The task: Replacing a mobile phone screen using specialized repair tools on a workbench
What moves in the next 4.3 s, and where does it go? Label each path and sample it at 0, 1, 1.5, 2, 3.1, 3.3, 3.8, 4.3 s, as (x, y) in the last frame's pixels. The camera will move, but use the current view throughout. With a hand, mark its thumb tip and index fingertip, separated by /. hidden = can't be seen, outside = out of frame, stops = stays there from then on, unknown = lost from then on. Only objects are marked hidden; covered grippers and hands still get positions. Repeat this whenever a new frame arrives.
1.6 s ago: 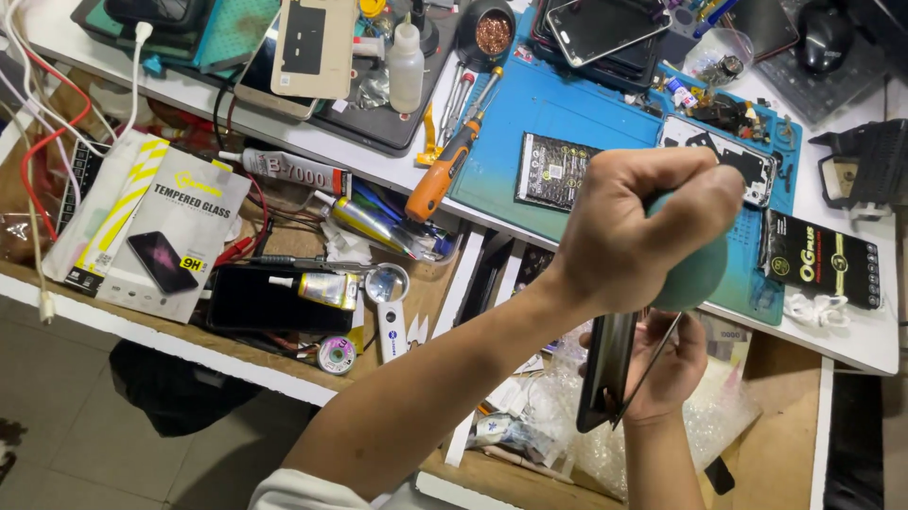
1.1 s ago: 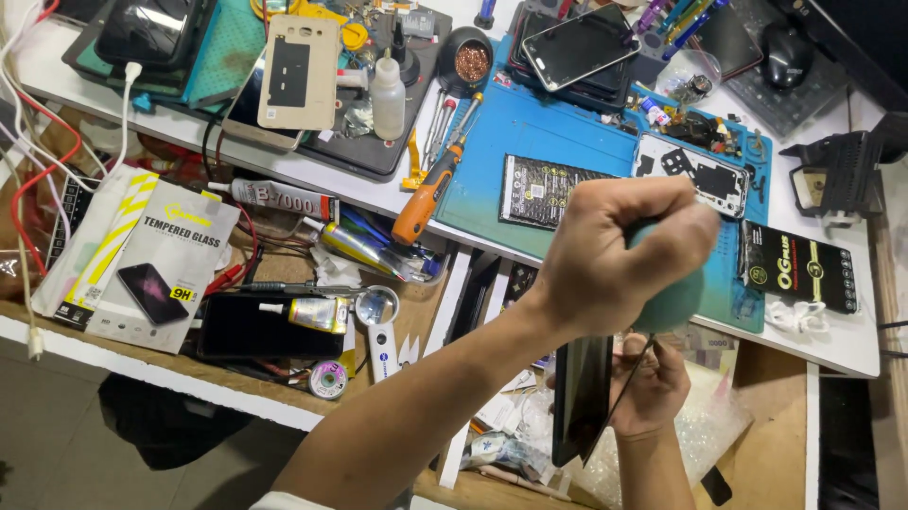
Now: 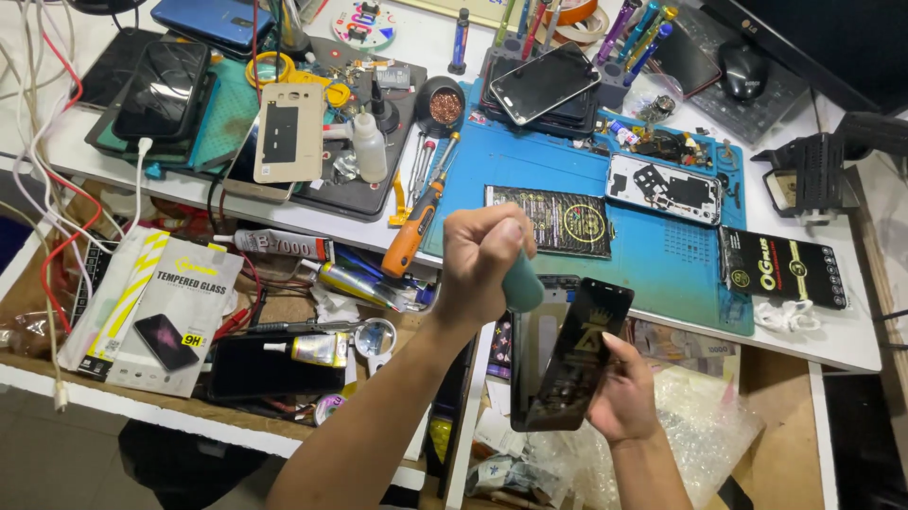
green rubber air blower: (519, 282) (423, 353) (393, 375) stops
black replacement screen with gold logo: (580, 354) (565, 352) (568, 341) (566, 340) stops
dark phone body frame: (533, 354) (525, 333) (531, 323) (528, 319) (532, 314) stops
metal tweezers: hidden hidden hidden hidden hidden (495, 294) (519, 282) (518, 281)
small silver and yellow glue tube: (315, 348) (315, 348) (326, 350) (337, 351) (334, 361) stops
left hand: (513, 227)/(524, 263) (442, 356)/(425, 352) (375, 260)/(404, 242) (336, 337)/(330, 327) (365, 290)/(381, 304) (496, 302)/(489, 327) (518, 285)/(492, 316) (519, 285)/(494, 315)
right hand: (606, 334)/(578, 336) (589, 339)/(549, 337) (593, 325)/(562, 322) (589, 321)/(557, 317) (592, 323)/(557, 319) (590, 322)/(555, 320) (586, 322)/(553, 314) (589, 318)/(550, 309)

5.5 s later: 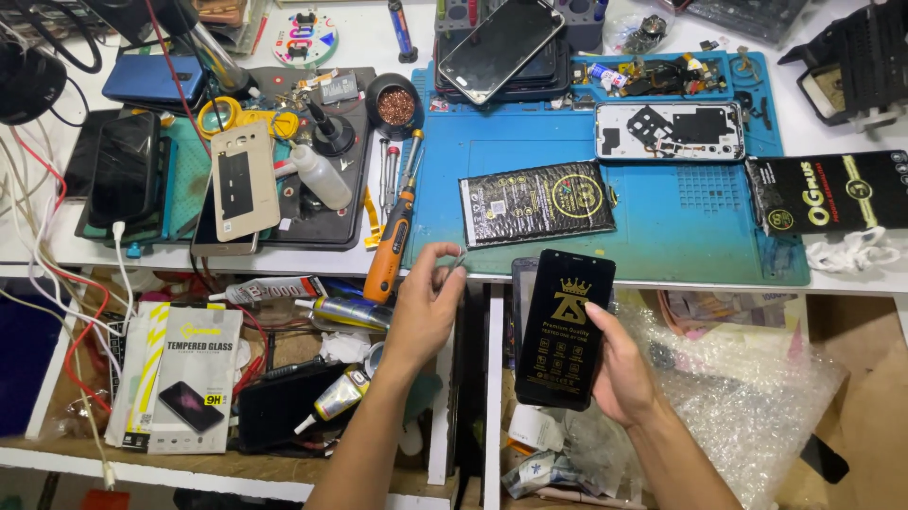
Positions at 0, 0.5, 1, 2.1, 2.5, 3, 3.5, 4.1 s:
black replacement screen with gold logo: (565, 330) (571, 350) (554, 384) (607, 298) (612, 294) (556, 331) (561, 424) (567, 428)
dark phone body frame: (525, 315) (518, 336) (499, 375) hidden hidden hidden hidden hidden
metal tweezers: (457, 261) (447, 255) (438, 251) stops
left hand: (461, 269)/(466, 260) (422, 261)/(433, 200) (481, 318)/(457, 253) (614, 358)/(575, 293) (623, 361)/(586, 284) (515, 364)/(533, 300) (518, 405)/(573, 382) (520, 409)/(580, 381)
right hand: (590, 306)/(548, 301) (595, 320)/(554, 326) (563, 343)/(552, 368) (636, 321)/(627, 259) (647, 338)/(694, 268) (687, 305)/(568, 312) (586, 338)/(505, 385) (597, 365)/(513, 386)

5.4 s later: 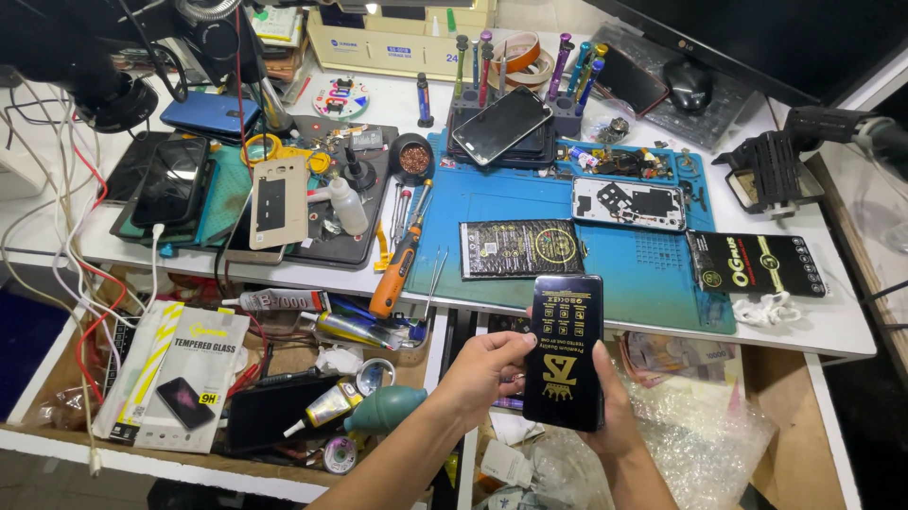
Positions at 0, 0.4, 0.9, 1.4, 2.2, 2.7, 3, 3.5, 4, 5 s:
black replacement screen with gold logo: (565, 351) (559, 351) (550, 352) (549, 350) (547, 351) (546, 349) (551, 349) (559, 347) (562, 345) (594, 337)
dark phone body frame: hidden hidden hidden hidden hidden hidden (530, 385) (534, 348) (533, 355) (559, 341)
metal tweezers: (434, 280) (434, 280) (434, 280) (434, 280) (434, 280) (434, 280) (434, 280) (434, 280) (434, 280) (431, 262)
left hand: (535, 337)/(534, 353) (531, 332)/(533, 351) (525, 329)/(530, 342) (524, 324)/(532, 334) (535, 344)/(540, 364) (530, 335)/(535, 355) (536, 334)/(534, 357) (537, 329)/(534, 366) (521, 332)/(543, 356) (424, 288)/(419, 283)
right hand: (596, 342)/(544, 322) (608, 336)/(544, 324) (603, 336)/(602, 301) (598, 336)/(588, 327) (600, 337)/(587, 322) (581, 371)/(602, 297) (565, 361)/(594, 293) (559, 369)/(572, 319) (566, 364)/(579, 325) (582, 367)/(611, 325)

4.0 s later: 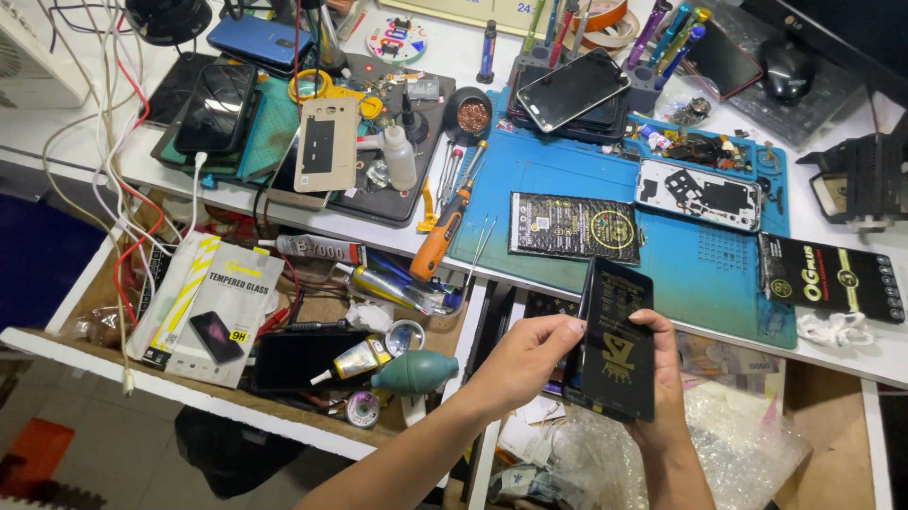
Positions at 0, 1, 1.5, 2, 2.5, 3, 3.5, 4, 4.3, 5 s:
black replacement screen with gold logo: (619, 340) (651, 336) (626, 330) (627, 332) (627, 334) (626, 329) (632, 328) (644, 331) stops
dark phone body frame: (580, 344) (610, 333) (591, 330) (592, 326) (592, 327) (594, 321) (600, 319) (613, 317) (614, 313) (620, 315)
metal tweezers: (478, 252) (478, 231) (505, 282) (539, 346) (546, 355) (546, 355) (545, 361) (556, 365) (555, 361) (555, 358)
left hand: (580, 321)/(600, 349) (466, 257)/(462, 252) (498, 302)/(508, 329) (538, 357)/(542, 349) (549, 361)/(539, 370) (547, 363)/(540, 369) (548, 369)/(544, 376) (566, 370)/(551, 384) (559, 363)/(564, 335) (563, 359)/(568, 337)
right hand: (617, 359)/(635, 320) (635, 365)/(671, 325) (609, 356)/(650, 316) (617, 349)/(646, 323) (618, 352)/(646, 327) (610, 348)/(645, 322) (629, 337)/(651, 325) (638, 341)/(663, 329) stops

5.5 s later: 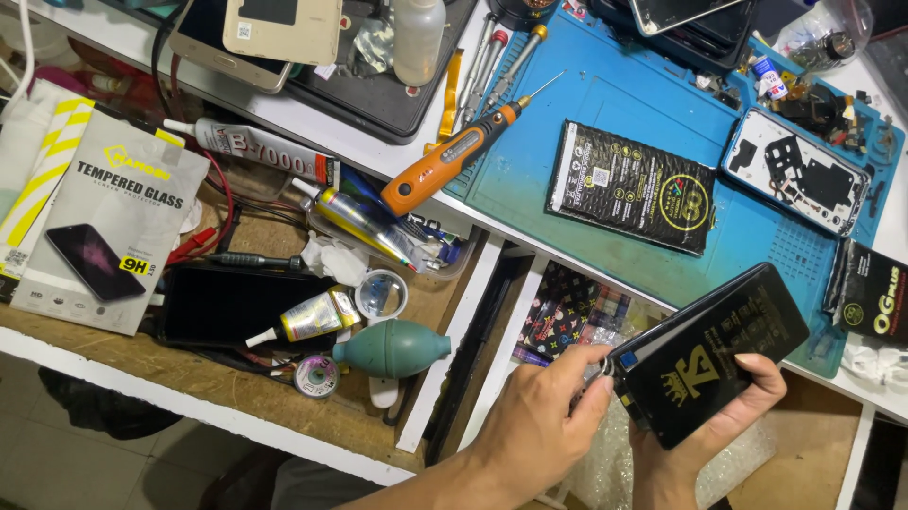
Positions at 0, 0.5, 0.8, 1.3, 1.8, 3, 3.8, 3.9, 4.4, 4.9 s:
black replacement screen with gold logo: (714, 356) (721, 359) (717, 357) (717, 358) (712, 356) (719, 358) (720, 359) (719, 358) (731, 357) (697, 347)
metal tweezers: (593, 377) (600, 381) (594, 376) (596, 373) (594, 369) (601, 377) (598, 371) (596, 369) (545, 265) (498, 167)
left hand: (607, 382)/(609, 352) (616, 390)/(621, 364) (611, 385)/(617, 353) (611, 383)/(618, 352) (609, 378)/(609, 351) (619, 390)/(621, 351) (618, 385)/(621, 351) (613, 380)/(619, 348) (536, 234)/(549, 202) (707, 492)/(682, 300)
right hand: (702, 363)/(741, 361) (701, 365)/(749, 363) (701, 367)/(747, 360) (697, 366)/(747, 361) (701, 365)/(742, 357) (704, 366)/(753, 359) (704, 370)/(754, 363) (701, 371)/(752, 363) (713, 370)/(772, 361) (664, 361)/(730, 339)

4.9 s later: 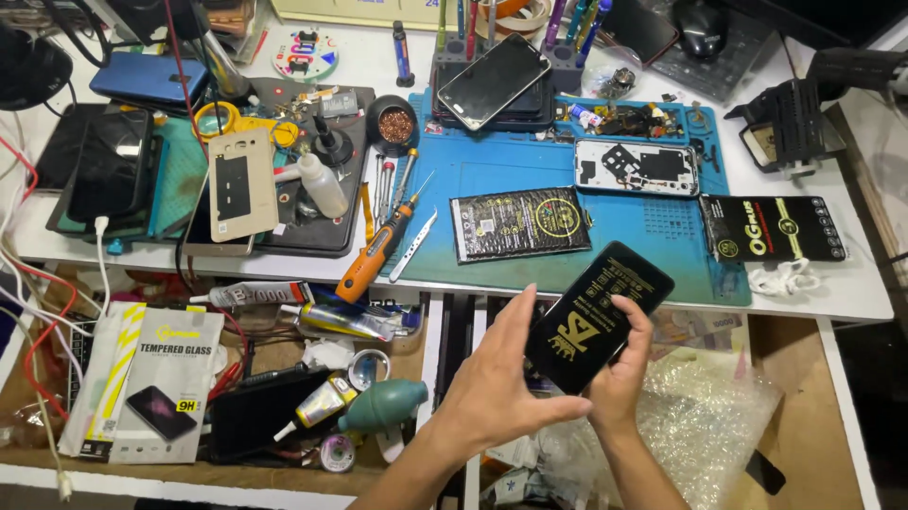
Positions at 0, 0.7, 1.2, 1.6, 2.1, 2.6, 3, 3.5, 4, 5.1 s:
black replacement screen with gold logo: (597, 319) (603, 301) (611, 293) (602, 288) (588, 283) (583, 283) (581, 279) (572, 285) (574, 282) (637, 257)
left hand: (588, 410)/(532, 286) (572, 377)/(584, 258) (546, 344)/(607, 247) (530, 314)/(607, 243) (534, 311)/(604, 234) (518, 303)/(600, 234) (521, 309)/(601, 231) (523, 313)/(592, 216) (528, 318)/(571, 212) (527, 316)/(577, 213)
right hand: (580, 339)/(615, 303) (586, 334)/(657, 287) (578, 325)/(646, 274) (573, 319)/(629, 267) (576, 312)/(614, 274) (569, 317)/(596, 266) (573, 319)/(591, 258) (578, 317)/(591, 265) (584, 317)/(590, 261) (627, 305)/(662, 208)

